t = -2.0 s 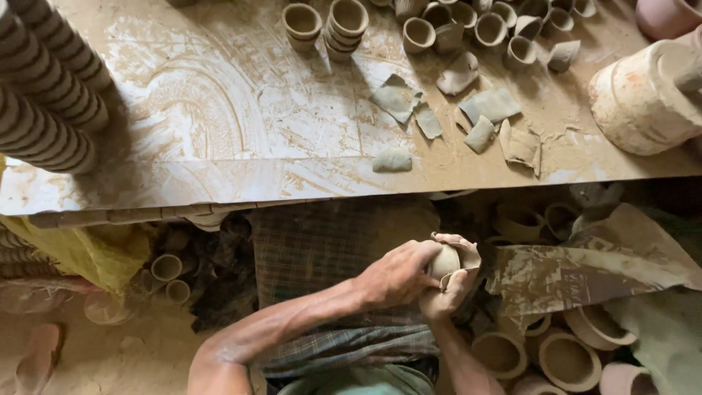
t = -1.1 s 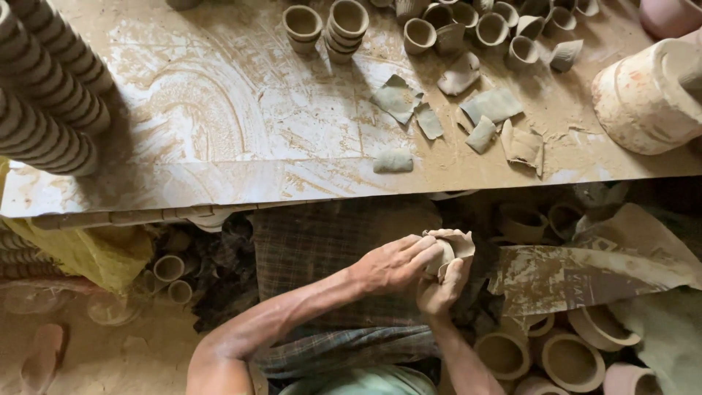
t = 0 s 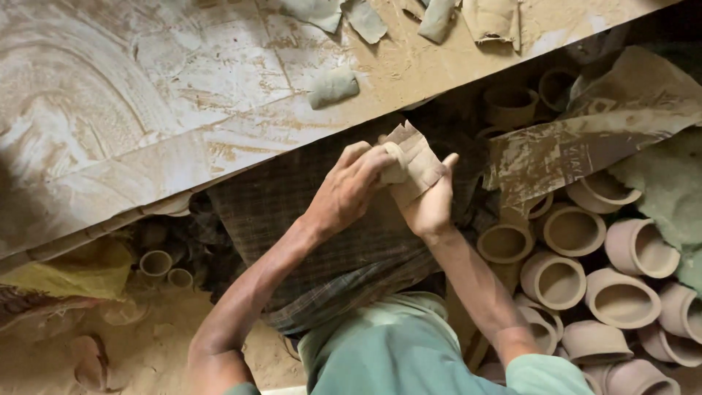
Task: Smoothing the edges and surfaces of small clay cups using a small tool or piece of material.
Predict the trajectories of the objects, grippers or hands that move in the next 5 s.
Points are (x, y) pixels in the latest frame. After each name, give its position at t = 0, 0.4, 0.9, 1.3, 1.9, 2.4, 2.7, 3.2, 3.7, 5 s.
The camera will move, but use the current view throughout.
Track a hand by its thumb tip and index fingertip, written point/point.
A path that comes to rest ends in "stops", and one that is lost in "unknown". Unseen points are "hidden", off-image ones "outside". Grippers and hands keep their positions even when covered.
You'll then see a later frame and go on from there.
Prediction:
small clay cup: (393, 163) (392, 155) (390, 160) (389, 163) (408, 177) (416, 168) (424, 170) (418, 157) (424, 161) (362, 170)
tan sandpaper square: (417, 162) (411, 155) (405, 156) (402, 163) (425, 158) (427, 169) (433, 155) (426, 166) (442, 147) hidden
left hand: (381, 181)/(391, 158) (390, 177)/(385, 140) (394, 177)/(389, 145) (393, 176)/(388, 147) (397, 199)/(414, 169) (413, 171)/(420, 167) (414, 195)/(421, 164) (409, 159)/(413, 154) (420, 183)/(412, 143) (346, 168)/(365, 161)
right hand: (458, 152)/(399, 134) (449, 161)/(402, 126) (444, 155)/(403, 132) (411, 177)/(403, 134) (436, 166)/(418, 139) (434, 181)/(430, 146) (450, 162)/(433, 135) (436, 171)/(425, 140) (453, 153)/(439, 126) (415, 191)/(413, 161)

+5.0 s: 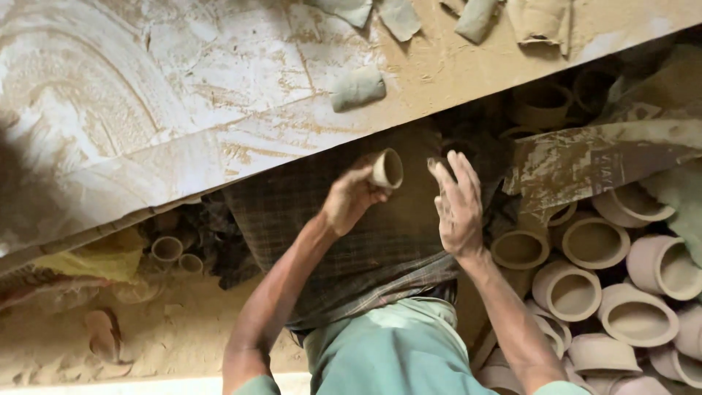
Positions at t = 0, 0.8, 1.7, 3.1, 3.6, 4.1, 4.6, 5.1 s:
small clay cup: (385, 170) (372, 180) (368, 191) (367, 185) (365, 183) (364, 188) (374, 177) (379, 168)
folded grey-green sandpaper: (358, 90) (358, 90) (360, 69) (397, 162) (415, 170) (382, 218) (380, 198) (386, 195)
left hand: (369, 167)/(388, 160) (358, 167)/(377, 177) (355, 177)/(375, 187) (378, 169)/(382, 172) (353, 151)/(378, 160) (352, 157)/(377, 164) (364, 158)/(378, 157) (372, 158)/(379, 152)
right hand: (439, 196)/(439, 165) (409, 237)/(399, 214) (375, 85)/(376, 32) (402, 182)/(401, 147) (420, 167)/(407, 163) (381, 200)/(368, 191) (378, 198)/(374, 195) (388, 178)/(373, 188)

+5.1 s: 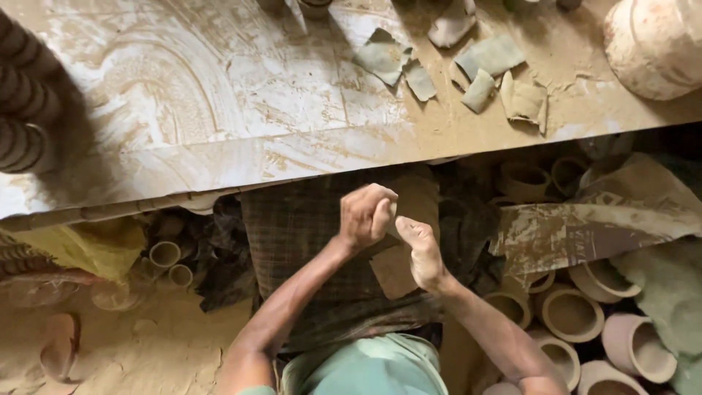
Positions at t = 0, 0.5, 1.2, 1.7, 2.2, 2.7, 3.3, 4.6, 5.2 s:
small clay cup: (391, 210) (392, 204) (394, 202) (396, 204) (394, 205) (390, 202) (388, 211) (407, 198) (407, 211)
folded grey-green sandpaper: (396, 228) (397, 227) (400, 229) hidden hidden hidden (411, 245) (419, 222) hidden
left hand: (386, 200)/(392, 197) (383, 191)/(394, 190) (392, 190)/(396, 203) (394, 199)/(399, 203) (398, 183)/(405, 205) (394, 190)/(400, 206) (382, 180)/(401, 199) (405, 187)/(408, 180) (401, 189)/(416, 201)
right hand: (395, 221)/(381, 229) (389, 225)/(385, 225) (392, 221)/(383, 221) (397, 222)/(389, 222) (388, 232)/(386, 221) (383, 230)/(382, 222) (404, 235)/(402, 216) (411, 216)/(402, 225) (413, 231)/(404, 224)

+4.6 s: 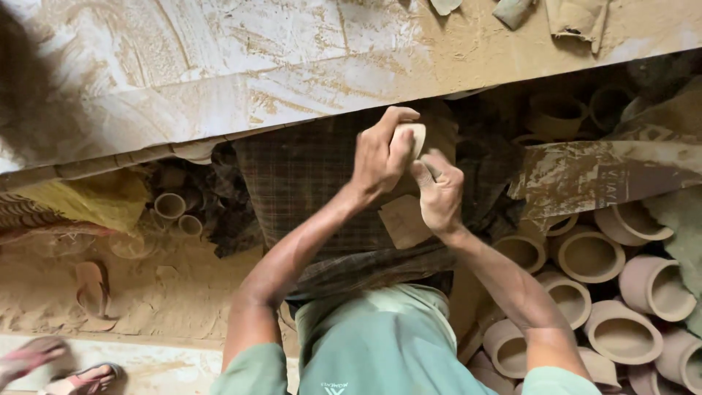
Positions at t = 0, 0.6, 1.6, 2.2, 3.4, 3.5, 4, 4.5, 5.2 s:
small clay cup: (410, 140) (412, 155) (422, 160) hidden hidden hidden (405, 153) (409, 162) (437, 149)
left hand: (407, 127)/(412, 119) (403, 129)/(422, 143) (421, 150)/(424, 139) (416, 169)/(421, 146) (420, 150)/(416, 143) (416, 142)/(414, 138) (401, 129)/(417, 146) (405, 138)/(418, 146) (436, 133)/(430, 156)
right hand: (415, 161)/(406, 171) (419, 178)/(408, 170) (436, 174)/(406, 186) (432, 168)/(408, 177) (429, 175)/(409, 177) (444, 167)/(421, 161) (398, 175)/(396, 169) (410, 176)/(407, 179) (438, 189)/(432, 191)

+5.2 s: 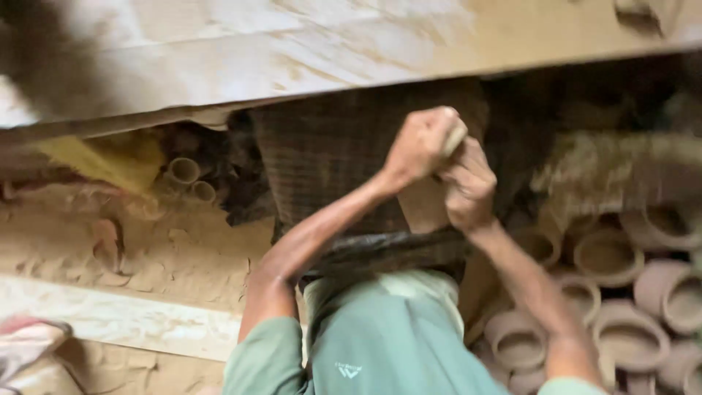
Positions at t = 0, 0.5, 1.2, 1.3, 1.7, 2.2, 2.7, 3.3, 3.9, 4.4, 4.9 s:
small clay cup: (453, 137) (441, 151) (434, 133) (442, 133) (435, 137) (426, 140) (418, 144) (423, 151) (426, 144) stops
folded grey-green sandpaper: hidden hidden hidden hidden (452, 169) (452, 170) (458, 146) (457, 153) hidden hidden hidden
left hand: (453, 120)/(445, 143) (442, 122)/(439, 154) (438, 103)/(440, 130) (441, 110)/(440, 131) (472, 151)/(463, 118) (453, 149)/(446, 140) (411, 106)/(435, 133) (426, 112)/(439, 139) (431, 117)/(440, 132) (423, 114)/(433, 129) (420, 117)/(434, 128)
right hand: (451, 178)/(444, 180) (432, 166)/(429, 160) (441, 159)/(428, 148) (442, 154)/(429, 142) (467, 149)/(453, 145) (466, 157)/(445, 153) (460, 167)/(452, 151) (420, 172)/(420, 155) (423, 179)/(409, 167) (424, 180)/(410, 168) (408, 177)/(408, 168)

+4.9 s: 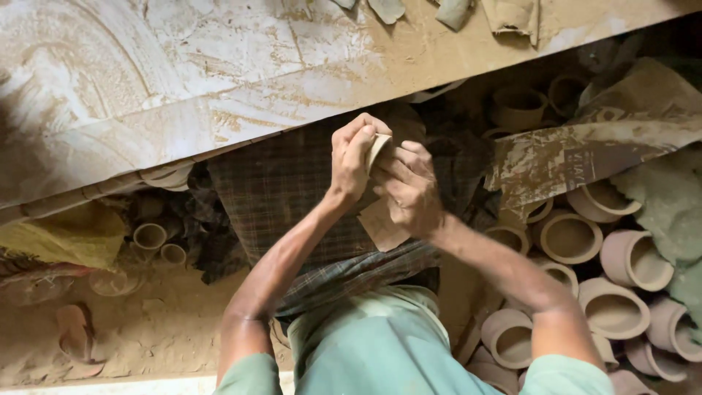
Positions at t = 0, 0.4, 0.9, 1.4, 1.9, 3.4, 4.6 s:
small clay cup: (376, 150) (396, 146) (398, 145) (401, 145) (403, 144) hidden (373, 178)
folded grey-green sandpaper: hidden hidden (405, 172) hidden hidden (399, 175) (390, 190)
left hand: (369, 130)/(385, 138) (391, 134)/(396, 131) (398, 156)/(401, 145) (394, 142)/(398, 135) (398, 131)/(401, 140) (408, 156)/(396, 142) (370, 171)/(374, 155)
right hand: (368, 185)/(367, 177) (396, 164)/(389, 174) (405, 171)/(384, 178) (409, 165)/(385, 173) (395, 170)/(393, 164) (413, 157)/(393, 155) (383, 190)/(368, 194)

